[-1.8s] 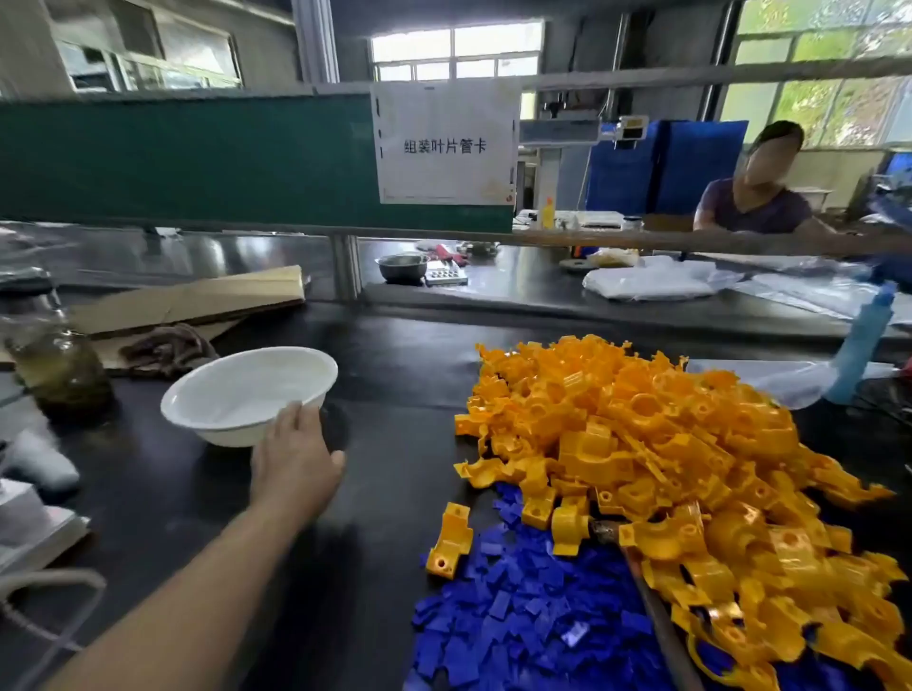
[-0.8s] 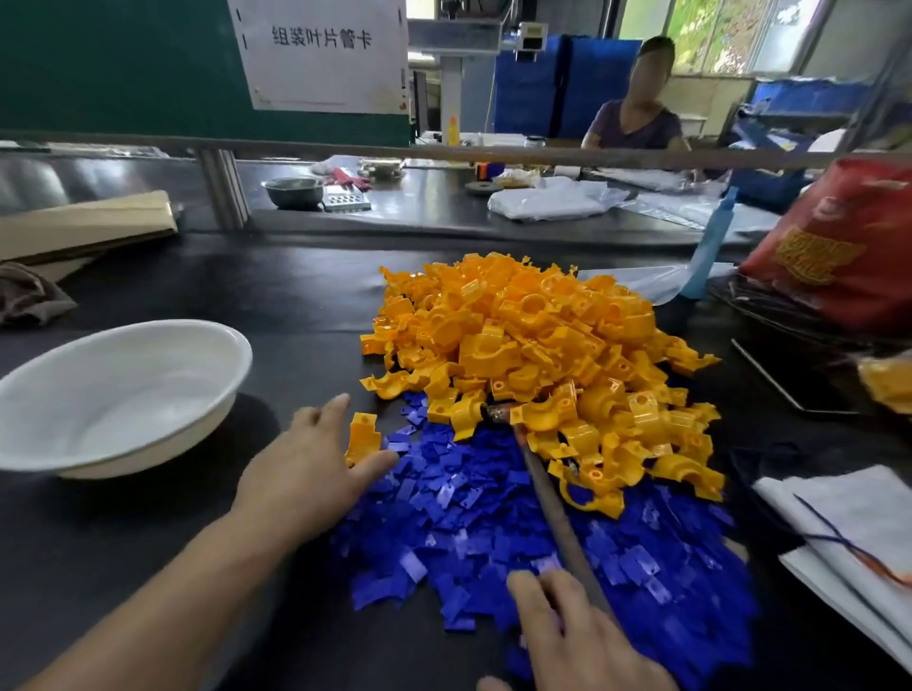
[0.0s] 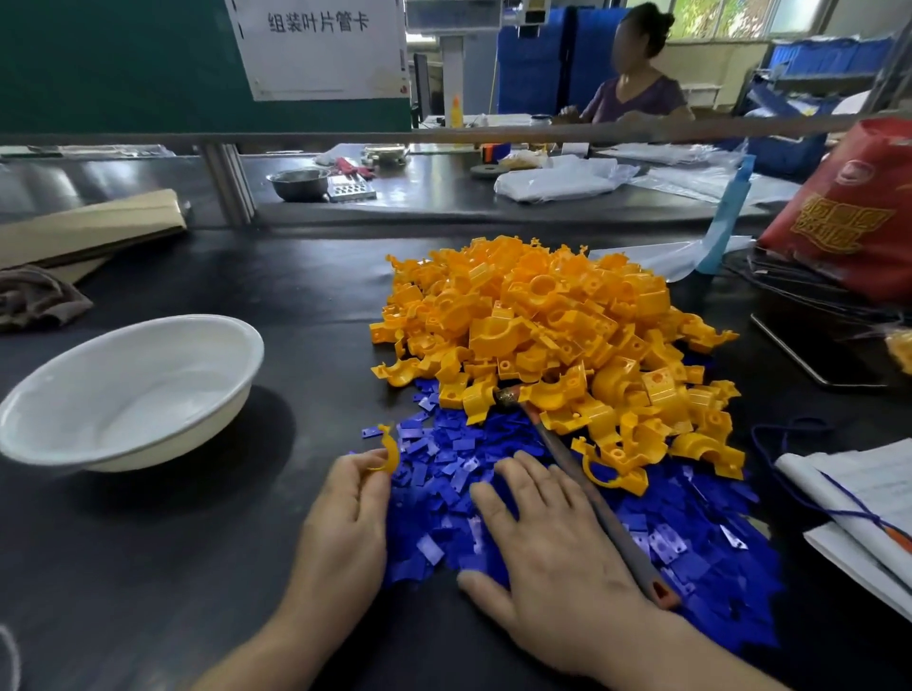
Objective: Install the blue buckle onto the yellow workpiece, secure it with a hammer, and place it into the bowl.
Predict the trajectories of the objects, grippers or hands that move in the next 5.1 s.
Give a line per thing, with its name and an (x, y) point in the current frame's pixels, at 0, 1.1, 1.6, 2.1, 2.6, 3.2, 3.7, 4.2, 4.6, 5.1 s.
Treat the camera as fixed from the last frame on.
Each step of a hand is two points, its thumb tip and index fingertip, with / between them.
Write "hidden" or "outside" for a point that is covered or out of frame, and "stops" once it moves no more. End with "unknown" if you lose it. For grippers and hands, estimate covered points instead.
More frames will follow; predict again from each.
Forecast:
yellow plastic pipe clamp: (388, 450) (446, 420) (464, 413) (473, 412) (476, 415) (486, 403) (487, 408) (488, 406) (491, 447) (424, 510)
small blue buckle: hidden hidden (480, 411) (467, 449) (475, 444) (482, 438) (484, 442) (498, 456) (511, 468) (445, 499)
left hand: (382, 466)/(398, 464) (453, 417)/(453, 387) (454, 415)/(456, 384) (458, 414)/(462, 387) (460, 407)/(460, 386) (473, 432)/(465, 377) (476, 436)/(472, 382) (478, 435)/(473, 384) (494, 468)/(515, 387) (432, 556)/(426, 479)
right hand: (455, 571)/(467, 480) (508, 419)/(486, 392) (485, 416)/(466, 395) (472, 445)/(463, 432) (474, 444)/(466, 420) (486, 428)/(471, 413) (486, 435)/(476, 420) (488, 433)/(477, 420) (509, 437)/(480, 433) (490, 495)/(488, 489)

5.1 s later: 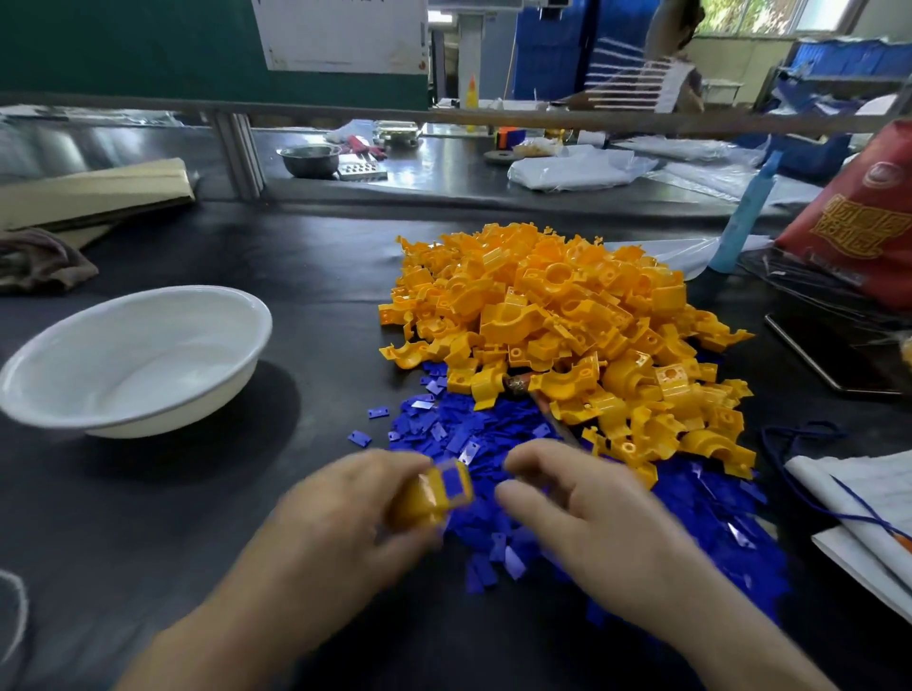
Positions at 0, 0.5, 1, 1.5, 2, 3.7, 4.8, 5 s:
hammer: (553, 420) (553, 420) (596, 474) (542, 450) (448, 517) (808, 469) (794, 502) (794, 502)
yellow plastic pipe clamp: (430, 493) (350, 470) (353, 471) (351, 469) (351, 470) (185, 334) (201, 380) (201, 380)
yellow plastic pipe clamp: hidden (620, 466) (620, 466) (620, 466) (620, 466) (620, 466) (596, 444) (569, 435)
small blue buckle: (453, 483) (370, 458) (377, 459) (376, 457) hidden (206, 311) hidden hidden
left hand: (438, 539)/(435, 462) (367, 484)/(344, 430) (370, 487)/(349, 447) (368, 482)/(345, 448) (369, 481)/(347, 450) (209, 337)/(159, 328) (499, 450)/(488, 408) (553, 450)/(543, 395)
right hand: (502, 481)/(499, 475) (611, 483)/(617, 445) (604, 511)/(597, 462) (574, 509)/(550, 478) (484, 544)/(471, 469) (841, 563)/(837, 525) (606, 466)/(594, 448) (583, 461)/(569, 442)

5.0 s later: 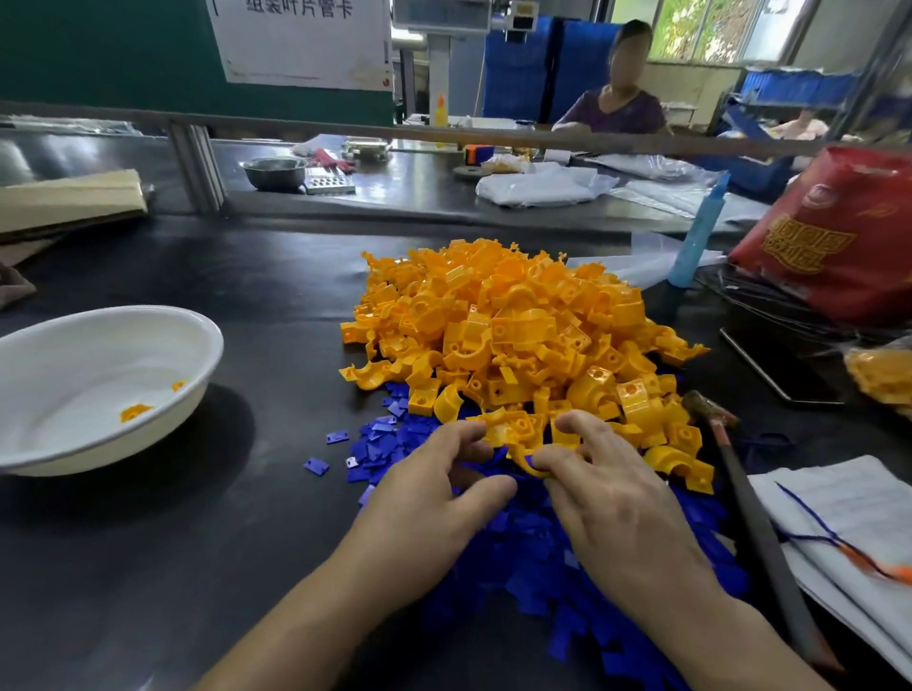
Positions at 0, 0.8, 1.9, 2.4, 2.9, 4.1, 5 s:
hammer: (755, 520) (755, 520) (755, 520) (755, 520) (755, 520) (744, 502) (468, 521)
yellow plastic pipe clamp: (529, 459) (491, 426) (464, 421) (481, 433) (481, 443) (313, 510) (296, 509)
small blue buckle: hidden hidden (507, 401) (487, 413) (487, 418) (325, 496) (325, 490)
left hand: (511, 476)/(502, 418) (502, 450)/(499, 391) (470, 422)/(464, 399) (490, 423)/(481, 398) (479, 420)/(489, 410) (317, 480)/(327, 480) (322, 512)/(298, 478)
right hand: (544, 484)/(530, 465) (506, 387)/(474, 416) (520, 400)/(506, 394) (499, 416)/(480, 410) (503, 418)/(487, 399) (726, 563)/(739, 504) (461, 603)/(458, 506)

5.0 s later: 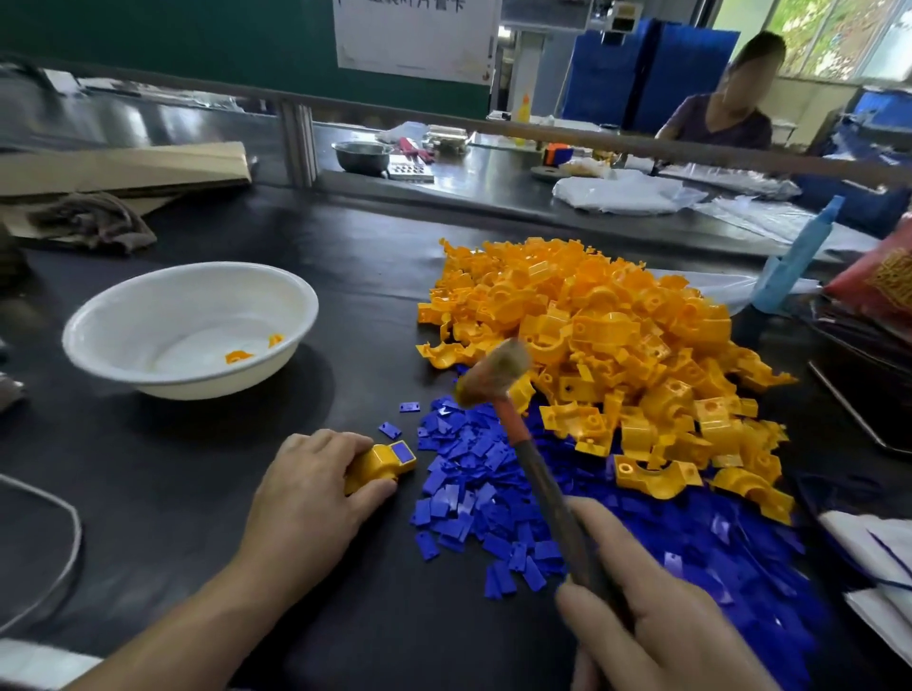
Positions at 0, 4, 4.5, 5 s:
hammer: (549, 499) (870, 601) stops
yellow plastic pipe clamp: (378, 463) (190, 347) stops
yellow plastic pipe clamp: (657, 477) (600, 500) (522, 451) (466, 363)
left hand: (398, 471)/(378, 437) (625, 553)/(642, 415) (534, 463)/(537, 427) (463, 346)/(461, 319)
right hand: (542, 570)/(546, 481) (586, 507)/(575, 477) unknown

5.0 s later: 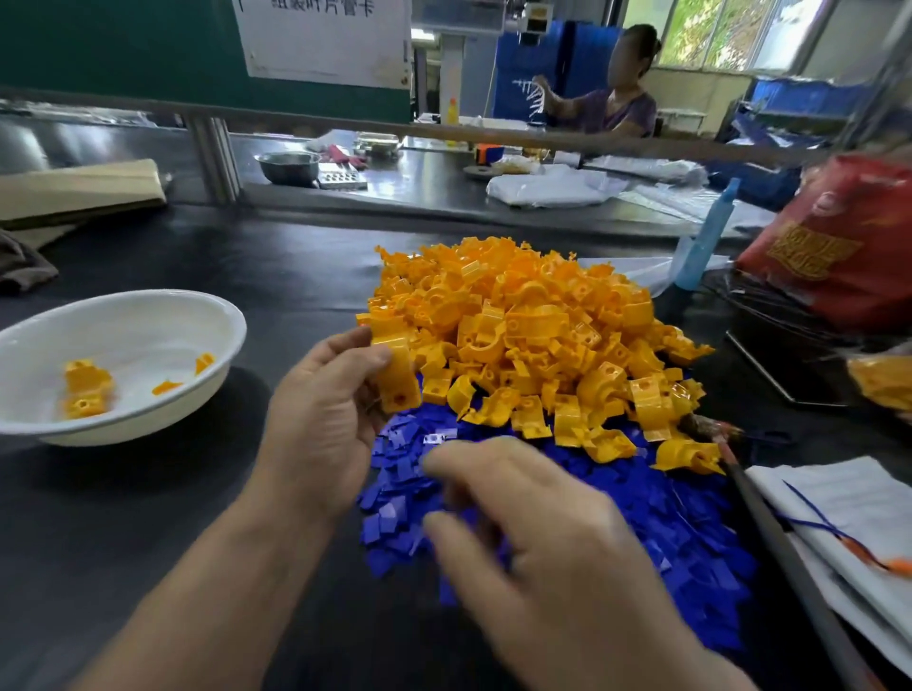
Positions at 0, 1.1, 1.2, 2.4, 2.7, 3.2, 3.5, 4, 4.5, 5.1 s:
yellow plastic pipe clamp: (395, 372) (471, 517) (475, 525) (523, 510) (528, 524) (546, 519) (549, 524) (550, 532) (530, 555) (378, 536)
small blue buckle: hidden hidden hidden hidden (519, 569) (533, 574) (546, 586) (548, 593) (562, 607) (404, 517)
left hand: (390, 354)/(387, 328) (475, 520)/(474, 479) (483, 525)/(479, 484) (530, 515)/(514, 463) (543, 526)/(520, 471) (565, 538)/(537, 467) (550, 588)/(544, 481) (538, 578)/(542, 489) (555, 647)/(517, 473) (410, 586)/(388, 515)
right hand: (511, 490)/(499, 432) (516, 490)/(512, 480) (516, 487)/(516, 484) (530, 567)/(524, 558) (520, 570)/(538, 526) (534, 568)/(531, 537) (545, 578)/(539, 548) (553, 580)/(534, 556) (560, 575)/(543, 561) (688, 557)/(692, 528)

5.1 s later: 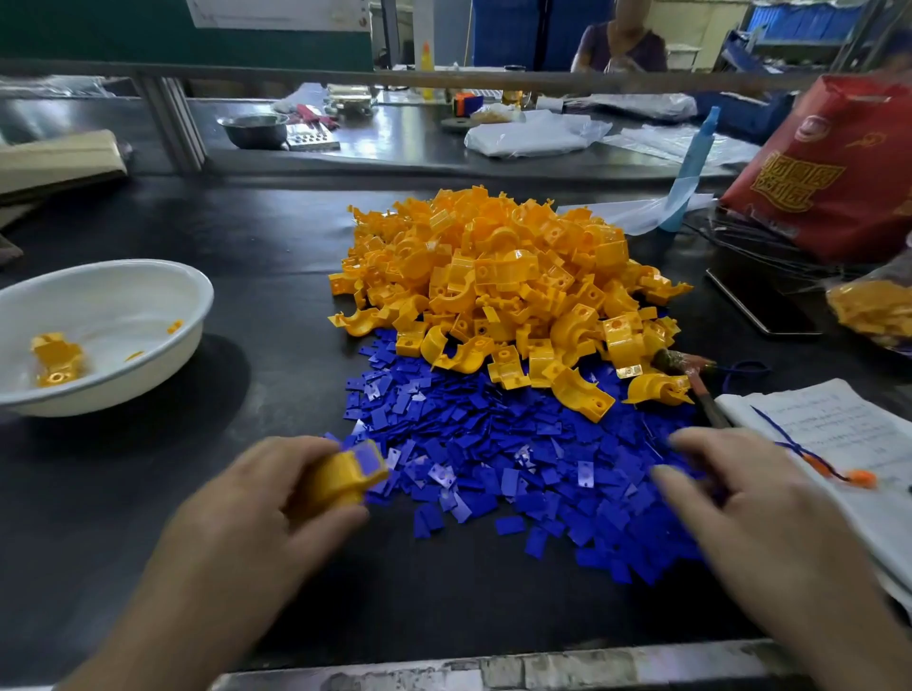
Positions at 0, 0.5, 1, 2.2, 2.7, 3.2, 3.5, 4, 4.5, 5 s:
hammer: (712, 410) (743, 431) (428, 474) hidden hidden hidden hidden hidden (697, 469) (697, 469)
yellow plastic pipe clamp: (342, 477) (295, 468) (294, 464) hidden hidden hidden (90, 342) stops
yellow plastic pipe clamp: (581, 393) (581, 393) (581, 393) (581, 393) (581, 393) (581, 393) (581, 393) (555, 386) (456, 463) (424, 502)
small blue buckle: (368, 459) (317, 449) (316, 450) hidden hidden hidden (89, 352) stops
left hand: (377, 521)/(351, 457) (318, 486)/(288, 449) (314, 483)/(291, 450) unknown
right hand: (645, 478)/(649, 451) (749, 496)/(734, 446) (467, 546)/(456, 462) unknown

